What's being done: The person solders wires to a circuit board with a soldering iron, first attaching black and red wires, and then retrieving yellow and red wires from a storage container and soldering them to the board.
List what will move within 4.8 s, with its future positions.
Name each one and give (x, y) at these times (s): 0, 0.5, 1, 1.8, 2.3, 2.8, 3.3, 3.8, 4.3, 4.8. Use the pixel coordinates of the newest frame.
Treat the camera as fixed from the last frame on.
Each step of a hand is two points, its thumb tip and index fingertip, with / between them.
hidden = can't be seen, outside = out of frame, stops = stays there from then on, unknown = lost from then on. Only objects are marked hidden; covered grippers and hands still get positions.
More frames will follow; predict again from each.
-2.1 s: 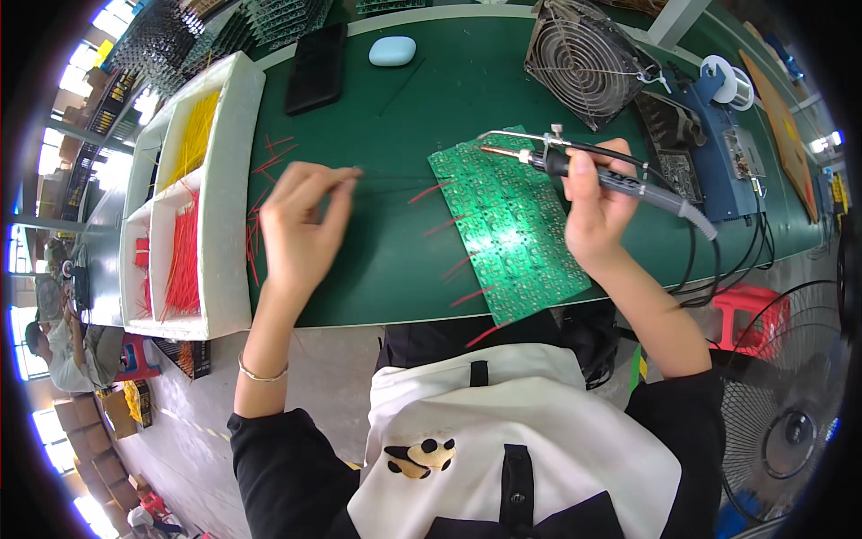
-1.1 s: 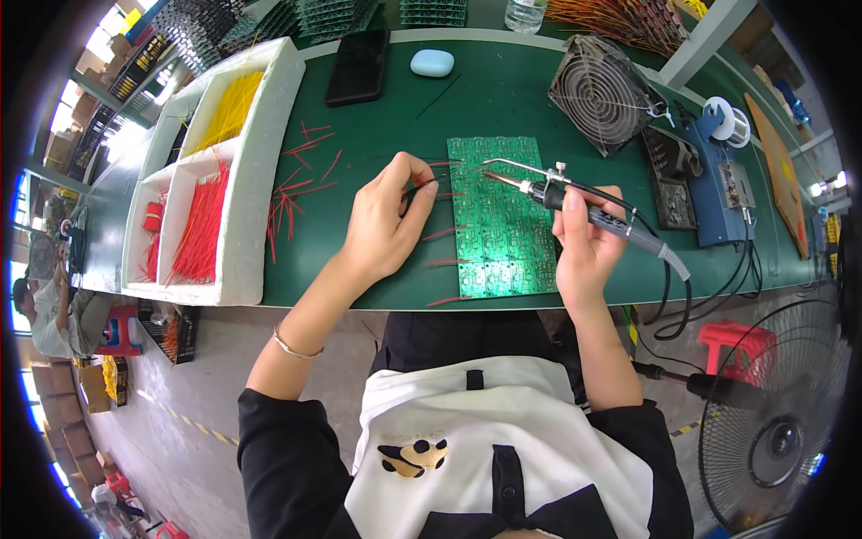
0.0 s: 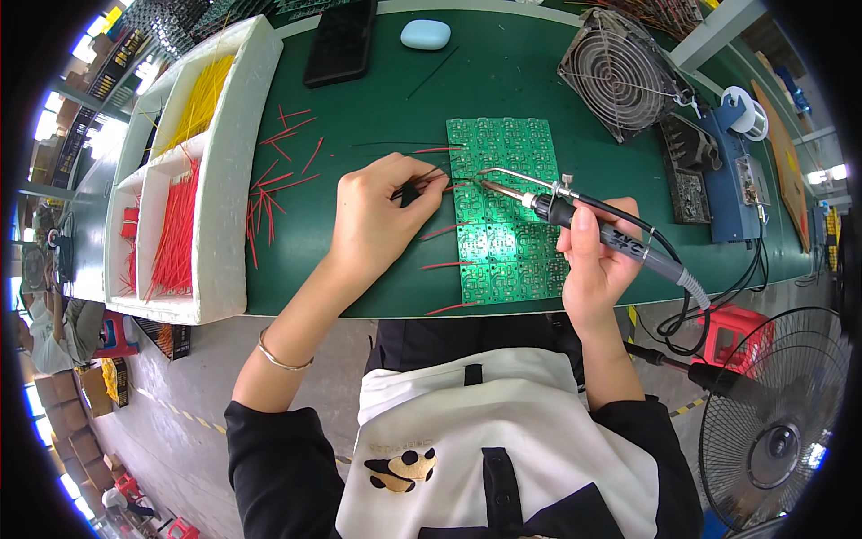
soldering iron: (586, 225) (581, 225) (582, 225) (582, 225) (582, 225) (585, 225) (635, 210) (621, 226) (611, 235) (606, 239)
green circuit board: (506, 210) (506, 210) (506, 210) (506, 210) (506, 210) (506, 210) (510, 209) (519, 193) (511, 193) (511, 193)
bunch of black wires: (415, 186) (414, 187) (414, 188) (418, 188) (418, 189) (418, 187) (454, 246) (459, 230) stops
left hand: (435, 181)/(435, 177) (434, 182)/(434, 177) (435, 183)/(434, 178) (440, 188)/(437, 179) (441, 187)/(438, 179) (442, 186)/(437, 179) (449, 249)/(461, 228) (470, 234)/(464, 217) (454, 228)/(457, 222) (450, 232)/(461, 222)
right hand: (581, 213)/(578, 207) (572, 214)/(573, 209) (576, 219)/(576, 210) (575, 220)/(576, 208) (570, 219)/(571, 208) (576, 218)/(578, 209) (645, 211)/(639, 191) (597, 230)/(617, 209) (625, 227)/(610, 221) (617, 233)/(605, 226)

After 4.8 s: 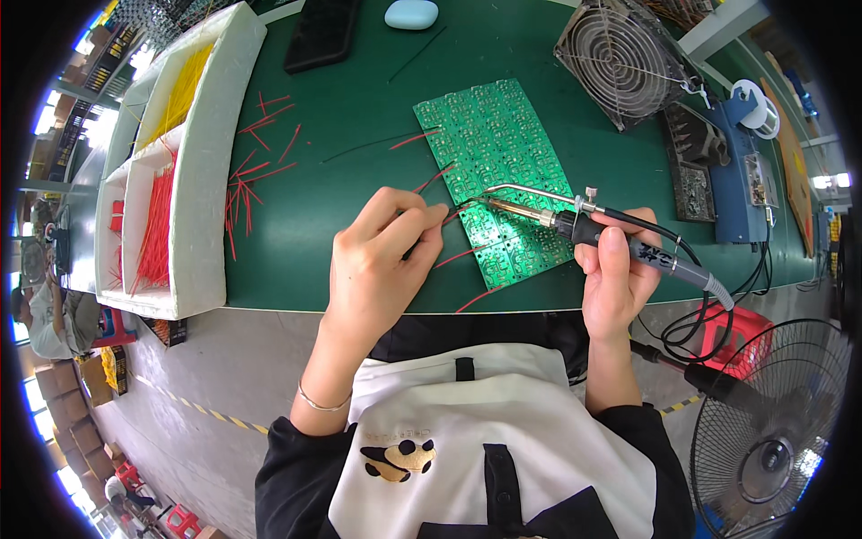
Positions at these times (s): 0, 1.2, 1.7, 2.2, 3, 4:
soldering iron: (599, 234) (598, 237) (599, 234) (617, 229) (627, 231) (621, 263)
bunch of black wires: (436, 221) (439, 222) (439, 221) (434, 219) (397, 237) (449, 258)
left hand: (430, 222)/(441, 213) (432, 224)/(437, 215) (431, 221)/(437, 215) (416, 223)/(424, 214) (411, 234)/(403, 217) (434, 260)/(450, 249)
right hand: (612, 229)/(599, 220) (602, 236)/(610, 224) (603, 231)/(612, 221) (636, 233)/(635, 222) (637, 226)/(634, 223) (641, 249)/(636, 256)

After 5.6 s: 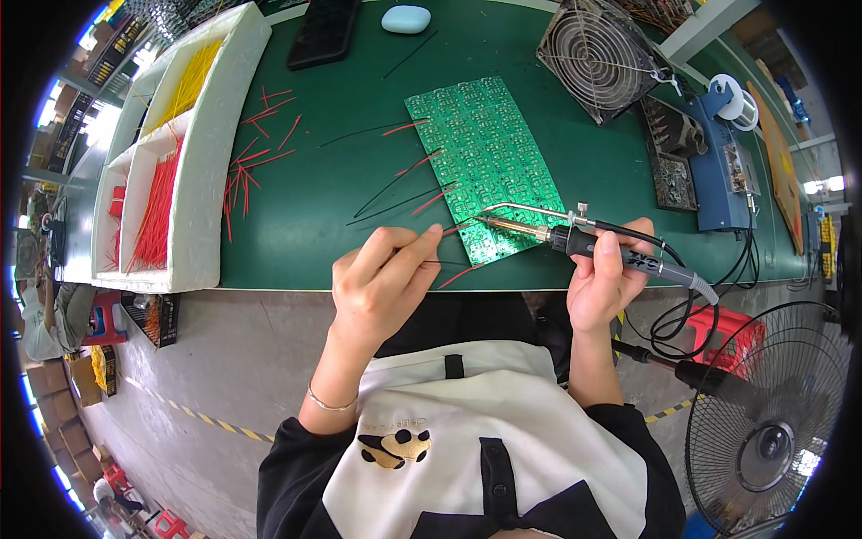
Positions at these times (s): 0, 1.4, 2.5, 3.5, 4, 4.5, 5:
soldering iron: (593, 245) (612, 237) (596, 247) (586, 246) (587, 245) (612, 235) (610, 227)
bunch of black wires: (438, 241) hidden (422, 247) (420, 249) (421, 252) hidden hidden
left hand: (420, 246)/(432, 235) (403, 245)/(393, 203) (436, 236)/(434, 236) (433, 240)/(431, 240) (429, 245)/(433, 241) (424, 245)/(423, 228) (189, 65)/(181, 66)
right hand: (607, 235)/(605, 239) (633, 226)/(627, 231) (616, 234)/(612, 242) (602, 233)/(603, 242) (602, 226)/(605, 242) (637, 221)/(625, 231) (636, 212)/(623, 227)

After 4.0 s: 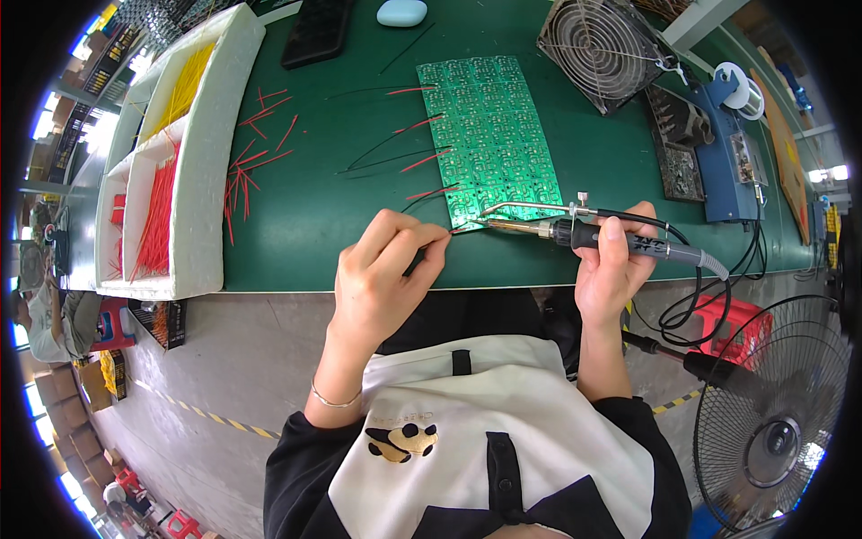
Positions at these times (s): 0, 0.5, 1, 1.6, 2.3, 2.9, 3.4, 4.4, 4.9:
soldering iron: (594, 237) (619, 227) (617, 218) (617, 218) (605, 220) (624, 225) (665, 175) (608, 175) (605, 175)
bunch of yellow wires: hidden hidden hidden (178, 78) hidden (442, 48) (423, 88) (421, 122) (421, 122)
left hand: (433, 240)/(437, 236) (427, 241)/(426, 224) (184, 69)/(176, 70) (184, 66)/(182, 73) unknown
right hand: (609, 218)/(613, 234) (645, 212)/(633, 223) (643, 204)/(630, 219) (625, 202)/(626, 214) (617, 202)/(619, 213) (636, 209)/(633, 218) (679, 164)/(671, 171) (603, 165)/(609, 167) (606, 161)/(608, 165)

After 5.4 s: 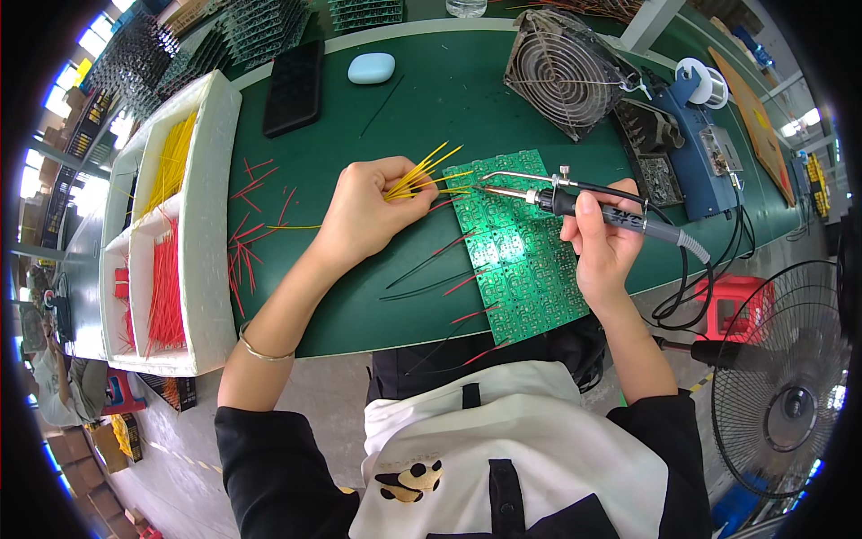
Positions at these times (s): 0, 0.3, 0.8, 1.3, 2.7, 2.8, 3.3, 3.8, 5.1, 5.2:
soldering iron: (583, 208) (584, 206) (586, 209) (584, 210) (594, 212) (595, 212) (594, 212) (586, 246) (632, 216) (639, 211)
green circuit board: (517, 245) (517, 245) (517, 245) (517, 245) (517, 245) (517, 245) (511, 256) (498, 263) (492, 242) (499, 221)
bunch of yellow wires: (407, 183) (406, 182) (408, 182) (407, 184) (405, 183) (405, 182) (382, 184) (362, 167) (477, 273) (496, 246)
left hand: (431, 192)/(423, 196) (429, 194)/(422, 195) (428, 195)/(423, 195) (430, 195)/(421, 195) (428, 195)/(421, 196) (428, 194)/(420, 195) (401, 196)/(392, 198) (371, 179)/(365, 188) (475, 274)/(467, 277) (492, 249)/(480, 252)
right hand: (582, 197)/(585, 199) (585, 196)/(586, 199) (583, 199)/(587, 201) (584, 201)/(587, 203) (590, 204)/(593, 206) (593, 203)/(597, 204) (583, 203)/(591, 206) (564, 239)/(587, 228) (634, 210)/(638, 205) (639, 208)/(641, 205)

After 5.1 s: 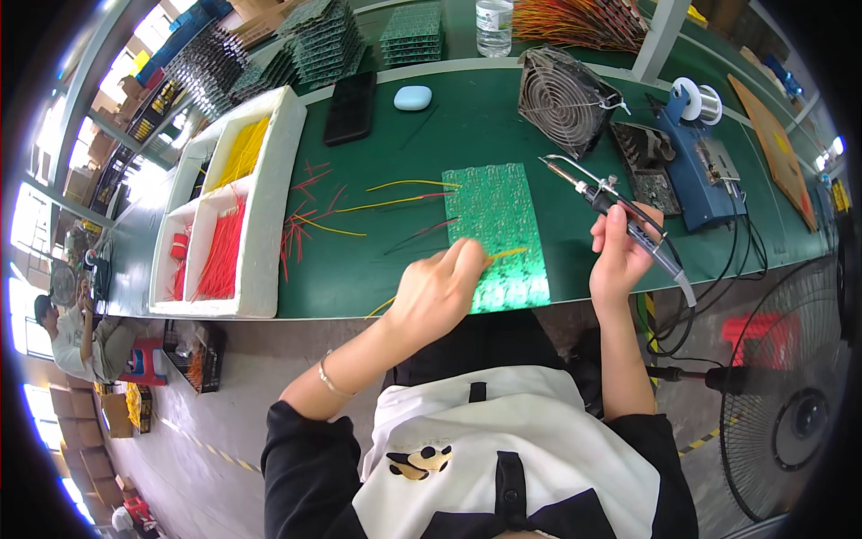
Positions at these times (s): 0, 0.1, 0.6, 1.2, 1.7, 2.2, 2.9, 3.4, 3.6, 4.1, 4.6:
soldering iron: (616, 216) (622, 211) (628, 212) (623, 213) (618, 209) (614, 209) (610, 162) (572, 181) stops
green circuit board: (496, 236) (503, 220) (507, 199) stops
bunch of yellow wires: (482, 261) (500, 240) (327, 137) (340, 153) (372, 159) (385, 162) (383, 171) (427, 182) stops
left hand: (482, 263)/(473, 263) (497, 244)/(485, 243) (335, 154)/(341, 162) (358, 166)/(351, 169) (380, 173)/(380, 163) (394, 181)/(390, 170) (387, 179)/(389, 166) (442, 188)/(439, 186) stops
right hand: (616, 209)/(622, 207) (621, 208)/(625, 206) (635, 206)/(632, 208) (628, 205)/(626, 207) (622, 206)/(622, 205) (615, 206)/(618, 203) (606, 156)/(608, 158) (568, 168)/(572, 176) stops

